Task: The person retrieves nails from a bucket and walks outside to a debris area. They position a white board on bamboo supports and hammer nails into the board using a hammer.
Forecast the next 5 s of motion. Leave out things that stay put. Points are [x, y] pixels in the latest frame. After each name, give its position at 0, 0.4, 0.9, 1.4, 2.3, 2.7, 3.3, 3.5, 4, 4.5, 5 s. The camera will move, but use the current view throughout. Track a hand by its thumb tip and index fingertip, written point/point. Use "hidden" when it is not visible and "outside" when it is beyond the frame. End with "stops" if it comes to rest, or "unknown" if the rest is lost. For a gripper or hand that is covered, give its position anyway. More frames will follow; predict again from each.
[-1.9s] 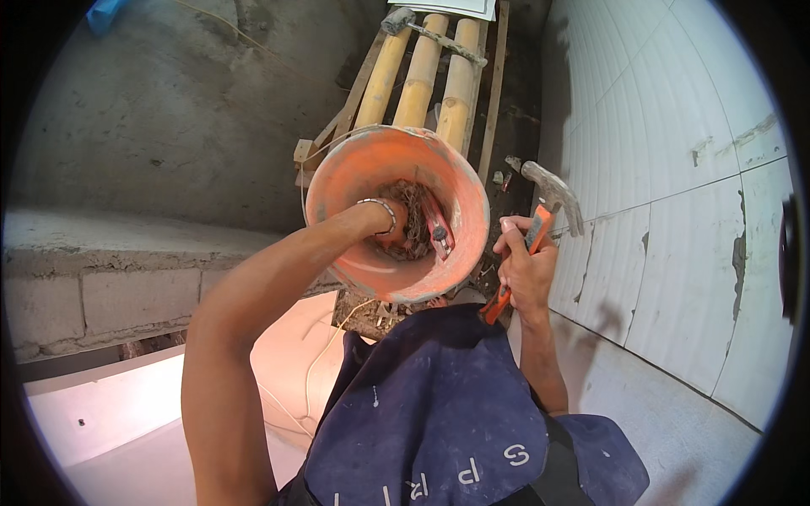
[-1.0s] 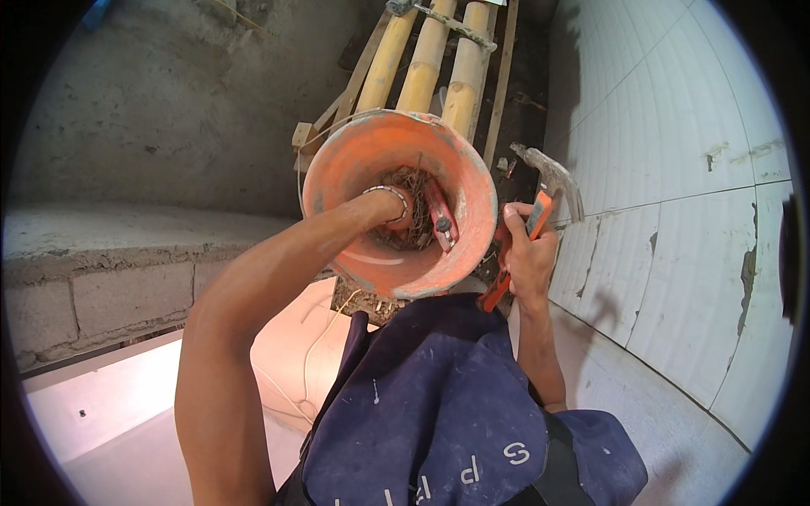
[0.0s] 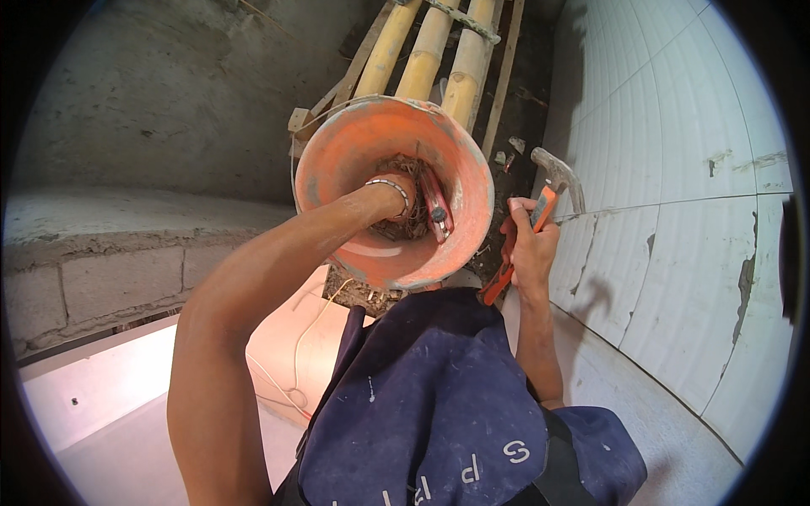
claw hammer with orange handle: [539, 215] [556, 220] [582, 225] [562, 205] [459, 150] [461, 149] [461, 151] [459, 152] [484, 162] [529, 172] [529, 172]
handful of rusty nails: hidden hidden hidden [367, 194] [395, 192] [400, 183] [386, 187] [383, 195] [338, 178] hidden hidden
left hand: [391, 212]/[393, 205] [399, 209]/[400, 202] [401, 226]/[385, 215] [376, 201]/[352, 207] [396, 158]/[400, 200] [399, 138]/[416, 171] [382, 154]/[401, 171] [378, 160]/[403, 171] [343, 121]/[354, 142] [412, 172]/[393, 173] [419, 170]/[416, 163]
right hand: [516, 203]/[512, 206] [534, 208]/[529, 212] [559, 214]/[554, 217] [535, 197]/[531, 201] [416, 159]/[415, 163] [420, 154]/[414, 152] [418, 159]/[413, 159] [415, 166]/[413, 164] [443, 171]/[443, 170] [492, 173]/[485, 173] [494, 171]/[489, 173]

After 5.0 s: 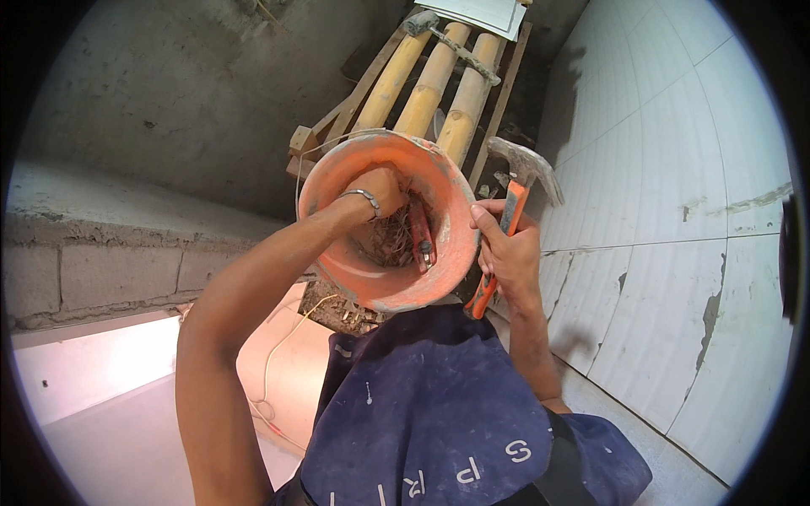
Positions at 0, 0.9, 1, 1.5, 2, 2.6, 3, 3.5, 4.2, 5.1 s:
claw hammer with orange handle: [511, 213] [499, 218] [501, 218] [502, 217] [501, 214] [503, 215] [502, 212] [502, 211] [466, 220] [384, 240]
handful of rusty nails: hidden hidden hidden hidden [357, 192] hidden hidden hidden [386, 234] [311, 285]
left hand: [407, 201]/[404, 194] [385, 225]/[387, 227] [387, 224]/[388, 224] [386, 234]/[388, 234] [380, 170]/[387, 184] [383, 207]/[369, 209] [373, 227]/[368, 223] [386, 221]/[375, 219] [382, 237]/[366, 259] [330, 291]/[314, 289]
right hand: [480, 210]/[475, 211] [470, 211]/[465, 212] [472, 211]/[467, 213] [472, 211]/[468, 212] [473, 207]/[467, 207] [474, 208]/[470, 211] [473, 204]/[468, 207] [475, 203]/[469, 204] [434, 220]/[430, 207] [367, 274]/[376, 273]

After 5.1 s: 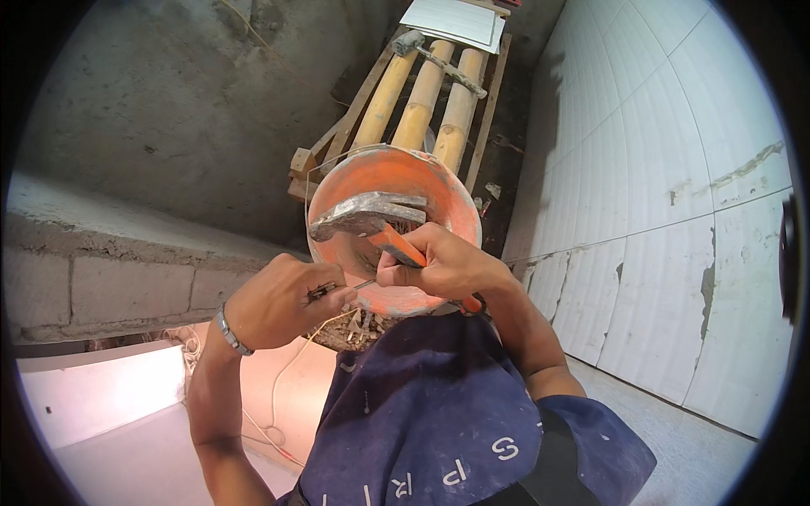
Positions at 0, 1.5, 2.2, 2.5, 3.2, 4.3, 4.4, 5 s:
claw hammer with orange handle: [399, 245] [504, 221] [479, 208] [474, 201] [462, 185] [455, 193] stops
orange plastic bucket: [395, 228] [394, 239] [384, 233] [382, 231] [378, 230] [372, 236] stops
left hand: [352, 294]/[334, 293] [425, 253]/[416, 259] [401, 235]/[411, 232] [392, 238]/[407, 228] [386, 224]/[397, 208] [392, 223]/[393, 224] stops
right hand: [385, 277]/[391, 278] [474, 213]/[479, 225] [448, 204]/[457, 216] [442, 195]/[454, 209] [432, 182]/[442, 197] [427, 190]/[436, 191] [428, 190]/[436, 196] [434, 194]/[439, 200]

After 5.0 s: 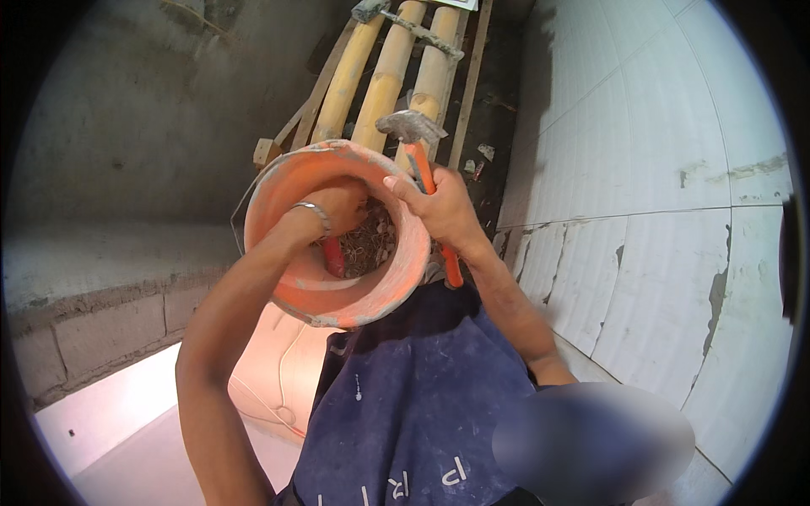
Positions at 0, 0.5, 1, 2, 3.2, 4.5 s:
claw hammer with orange handle: [425, 180] [438, 179] [460, 241] [487, 206] [343, 384] [236, 500]
orange plastic bucket: [338, 234] [343, 232] [353, 224] [362, 162] stops
handful of rusty nails: hidden [293, 232] [248, 343] [344, 408] [345, 403] [250, 488]
left hand: [362, 212]/[362, 204] [316, 231]/[315, 245] [242, 341]/[253, 345] [341, 413]/[340, 418] [350, 406]/[352, 414] [247, 488]/[245, 488]
right hand: [394, 182]/[405, 185] [401, 179]/[422, 192] [418, 186]/[422, 193] [504, 136]/[495, 166] [352, 408]/[348, 396] [240, 501]/[237, 498]

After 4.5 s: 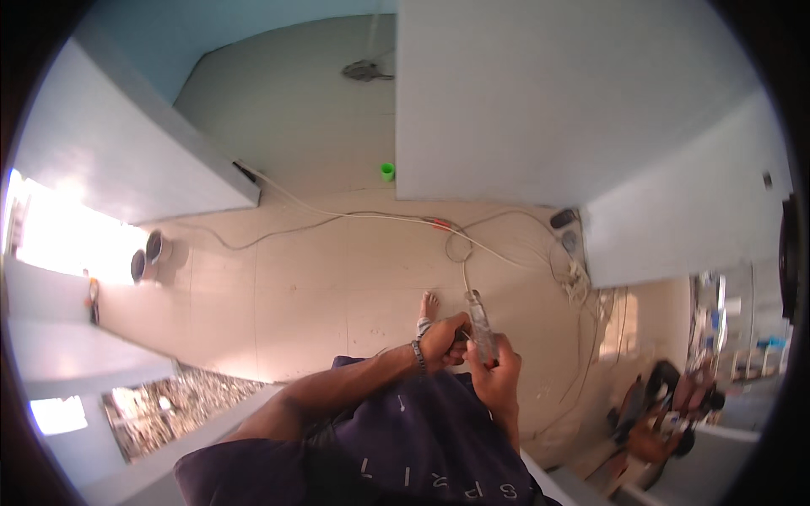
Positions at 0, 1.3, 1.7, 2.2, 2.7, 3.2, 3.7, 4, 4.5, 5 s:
claw hammer with orange handle: [482, 331] [213, 239] [214, 274] [217, 311] [336, 331] [476, 380] [588, 402] [594, 401] [648, 379] [680, 362]
left hand: [470, 315]/[469, 334] [187, 330]/[200, 340] [208, 347]/[220, 338] [302, 356]/[309, 332] [489, 305]/[483, 286] [565, 314]/[562, 304] [658, 308]/[658, 308] [678, 303]/[678, 305] [704, 301]/[704, 303] [727, 301]/[728, 302]
right hand: [471, 345]/[478, 345] [218, 245]/[224, 239] [256, 245]/[255, 237] [225, 320]/[222, 315] [327, 329]/[321, 324] [417, 360]/[408, 358] [597, 393]/[592, 395] [603, 392]/[597, 394] [612, 385]/[606, 388] [683, 354]/[680, 357]

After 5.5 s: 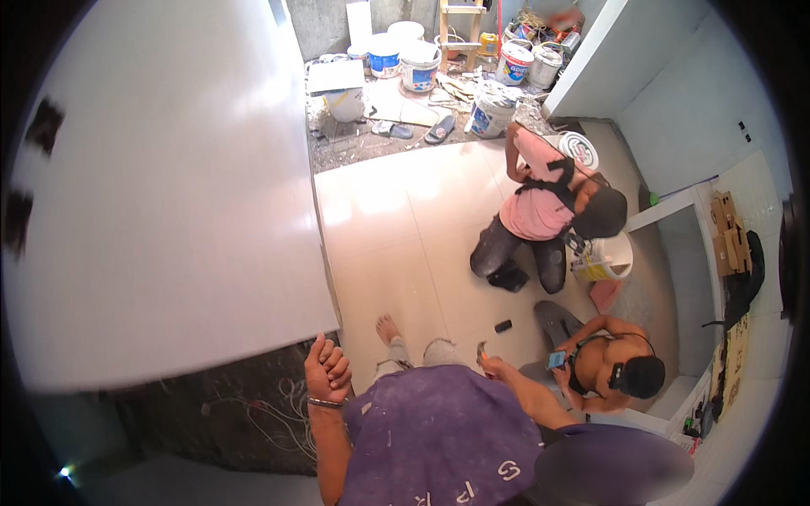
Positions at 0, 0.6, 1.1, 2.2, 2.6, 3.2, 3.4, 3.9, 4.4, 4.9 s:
claw hammer with orange handle: [485, 357] [459, 243] [456, 153] [430, 117] [432, 122] [435, 144] [446, 131] [458, 112] [443, 108] [437, 165]
left hand: [318, 335]/[321, 359] [301, 138]/[304, 154] [309, 84]/[310, 92] outside/[330, 2] outside outside outside outside outside [422, 61]/[414, 58]
right hand: [476, 360]/[480, 366] [450, 238]/[457, 251] [447, 151]/[450, 155] [422, 116]/[423, 118] [428, 119]/[428, 124] [432, 140]/[433, 147] [442, 131]/[442, 139] [455, 107]/[456, 112] [440, 106]/[442, 113] [442, 154]/[438, 163]

